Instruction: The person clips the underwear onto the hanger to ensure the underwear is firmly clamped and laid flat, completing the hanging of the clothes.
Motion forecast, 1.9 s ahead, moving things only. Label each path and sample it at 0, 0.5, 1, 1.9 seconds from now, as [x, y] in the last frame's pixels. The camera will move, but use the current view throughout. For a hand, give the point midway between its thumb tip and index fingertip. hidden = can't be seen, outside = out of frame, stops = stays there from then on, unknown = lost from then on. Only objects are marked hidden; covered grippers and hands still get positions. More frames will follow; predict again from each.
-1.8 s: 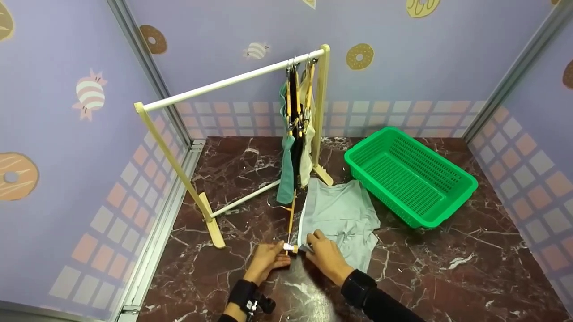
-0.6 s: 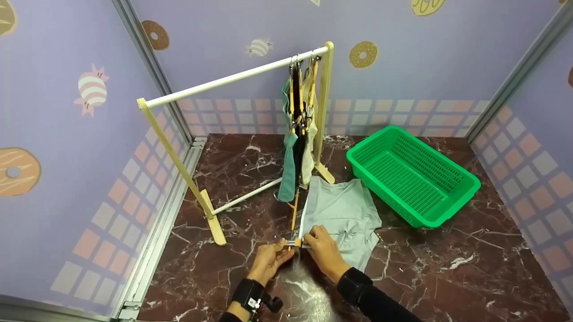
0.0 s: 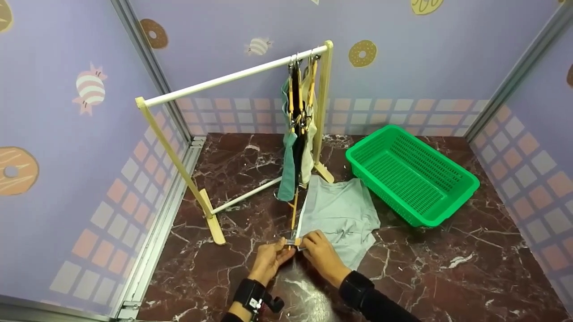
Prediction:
light gray underwear: [340, 217] [339, 217] [340, 219] [329, 229]
right hand: [299, 245] [295, 249] [302, 225] [326, 190]

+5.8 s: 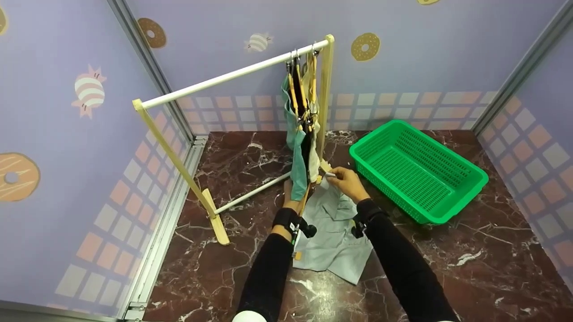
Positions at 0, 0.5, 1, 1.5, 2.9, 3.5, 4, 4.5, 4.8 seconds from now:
light gray underwear: [333, 231] [333, 231] [332, 231] [330, 232] [333, 225] [333, 225] [333, 227] [303, 228] [268, 199]
wooden clip hanger: [304, 202] hidden hidden hidden [292, 222] [292, 223] [294, 222] [283, 213] [272, 163]
left hand: [299, 169] [299, 174] [303, 174] [304, 172] [235, 186] [182, 170] stops
right hand: [324, 173] [321, 169] [323, 160] [324, 162] [294, 239] [287, 244] [290, 242] [284, 232] [276, 192]

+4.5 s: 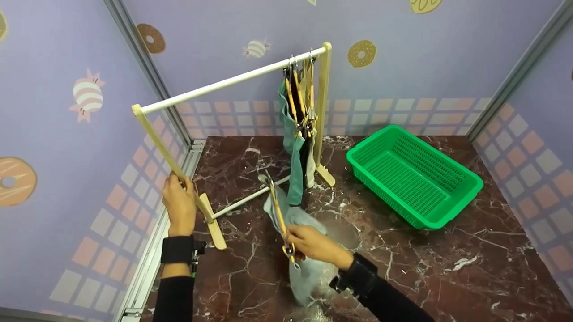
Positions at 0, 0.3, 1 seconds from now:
light gray underwear: [300, 233] [265, 204] [269, 160]
wooden clip hanger: [280, 217] [270, 168] [264, 108]
right hand: [281, 237] [274, 197] [260, 127]

